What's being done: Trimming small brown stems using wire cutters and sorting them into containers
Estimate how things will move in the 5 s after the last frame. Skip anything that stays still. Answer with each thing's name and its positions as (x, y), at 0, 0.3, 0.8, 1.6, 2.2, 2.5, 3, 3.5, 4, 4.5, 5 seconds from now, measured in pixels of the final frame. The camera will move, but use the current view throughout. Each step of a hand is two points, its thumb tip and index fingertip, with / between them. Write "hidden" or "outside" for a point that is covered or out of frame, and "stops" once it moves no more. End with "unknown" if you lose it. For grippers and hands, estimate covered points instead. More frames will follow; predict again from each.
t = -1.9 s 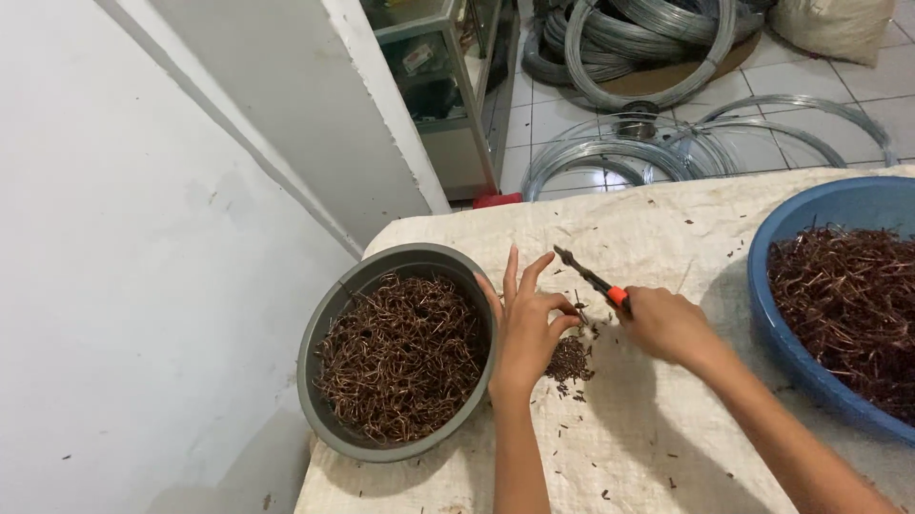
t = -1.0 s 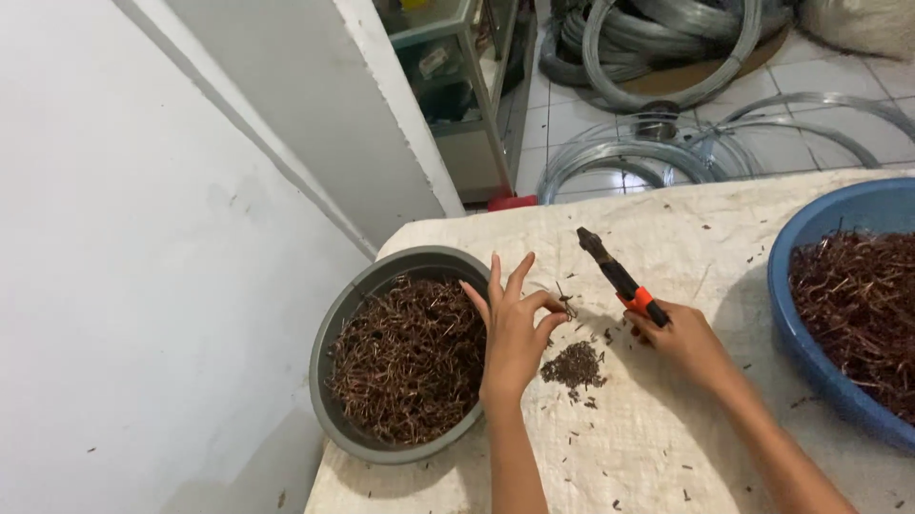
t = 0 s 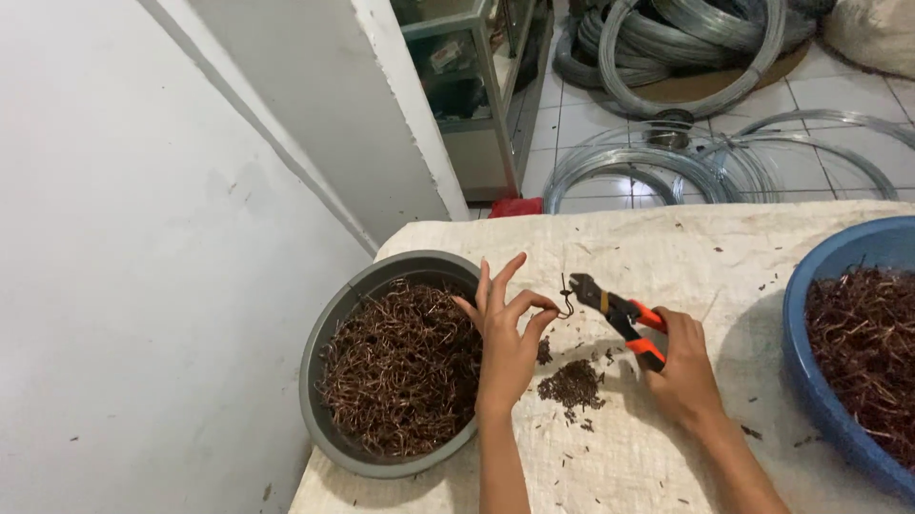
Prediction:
orange and black wire cutters: (628, 318) (625, 320) (625, 320) (624, 327) (628, 331) (640, 333) (620, 325) (616, 356) stops
small bent brown stem: (566, 297) (569, 294) (571, 297) (563, 302) (563, 309) (571, 308) (547, 305) (616, 304) hidden hidden hidden
left hand: (555, 305)/(558, 318) (557, 303)/(560, 311) (564, 305)/(563, 314) (554, 309)/(557, 317) (557, 310)/(552, 316) (567, 311)/(562, 316) (545, 317)/(542, 314) (607, 315)/(605, 322) (827, 392)/(829, 351) (627, 364)/(613, 339) (429, 361)/(422, 339)
right hand: (642, 353)/(654, 310) (632, 355)/(653, 306) (626, 349)/(657, 304) (639, 358)/(650, 318) (648, 369)/(653, 337) (659, 364)/(665, 335) (640, 365)/(670, 320) (622, 342)/(612, 291) (896, 385)/outside (729, 354)/(725, 341) (504, 358)/(497, 346)

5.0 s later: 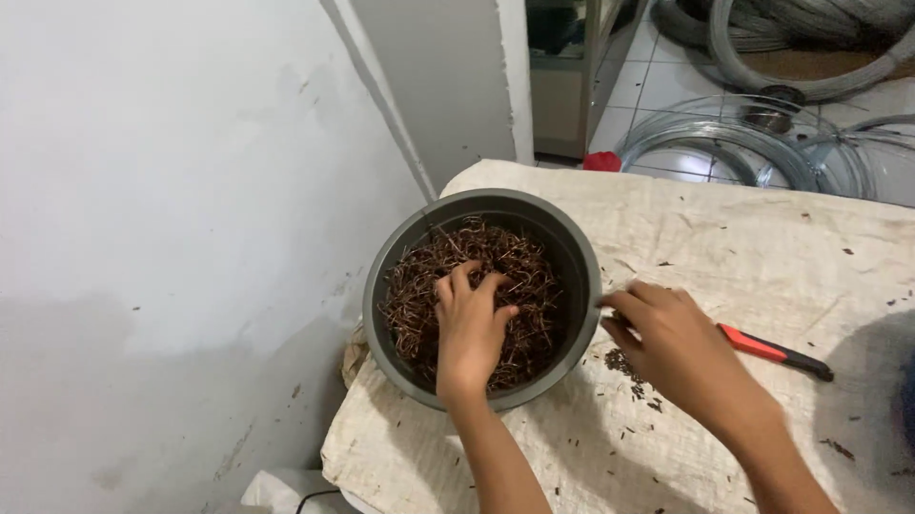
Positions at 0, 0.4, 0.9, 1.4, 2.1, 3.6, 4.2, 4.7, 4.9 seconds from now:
orange and black wire cutters: (708, 343) (708, 343) (708, 343) (708, 343) (708, 343) (708, 343) (704, 343) (730, 337) (775, 324)
small bent brown stem: hidden hidden hidden hidden (750, 334) (770, 330) (761, 306) (767, 274) (763, 247)
left hand: (516, 309)/(509, 285) (513, 296)/(501, 286) (514, 295)/(506, 282) (575, 293)/(571, 293) (740, 344)/(734, 315) (733, 352)/(734, 344) (735, 328)/(733, 321) (744, 302)/(742, 290) (748, 284)/(744, 274)
right hand: (605, 323)/(597, 308) (546, 284)/(539, 278) (531, 297)/(532, 278) (598, 303)/(583, 276) (761, 325)/(752, 326) (768, 332)/(770, 329) (695, 398)/(761, 331) (756, 366)/(765, 357) (772, 352)/(793, 388)

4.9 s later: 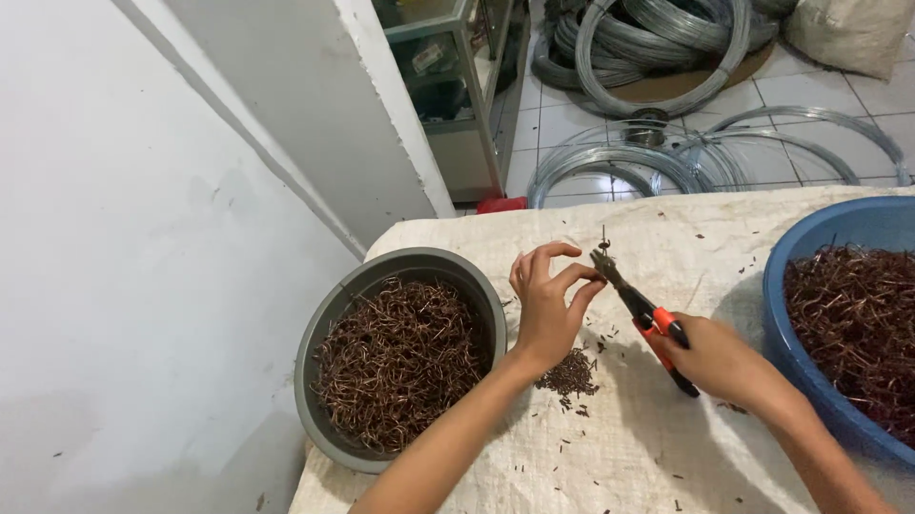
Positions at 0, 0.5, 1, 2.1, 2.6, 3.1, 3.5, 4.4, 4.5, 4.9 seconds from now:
orange and black wire cutters: (643, 310) (646, 309) (668, 304) (663, 298) (664, 303) (667, 307) (663, 309) (640, 342) stops
small bent brown stem: (603, 251) (583, 247) (602, 259) (612, 272) (615, 279) (616, 281) (608, 286) (562, 316) (553, 318) hidden
left hand: (602, 283)/(598, 276) (589, 273)/(585, 269) (600, 284)/(599, 281) (602, 295)/(602, 295) (602, 302)/(595, 298) (600, 300)/(594, 297) (595, 306)/(590, 300) (554, 338)/(547, 334) (548, 341)/(538, 343) (620, 317)/(566, 245)
right hand: (647, 333)/(671, 360) (655, 354)/(671, 362) (671, 352)/(672, 338) (684, 335)/(695, 290) (674, 339)/(687, 294) (678, 341)/(687, 313) (679, 340)/(688, 318) (632, 361)/(669, 340) (622, 364)/(658, 332) (635, 372)/(648, 335)

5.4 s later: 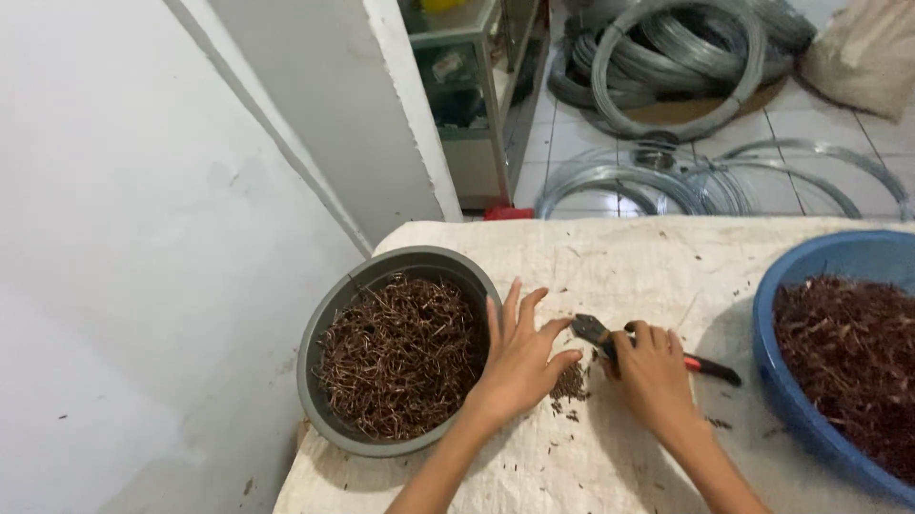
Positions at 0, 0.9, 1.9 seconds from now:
left hand: (580, 352)/(571, 323) (451, 376)/(452, 369) (436, 377)/(439, 369)
right hand: (607, 360)/(615, 339) (471, 356)/(471, 353) (474, 330)/(466, 333)

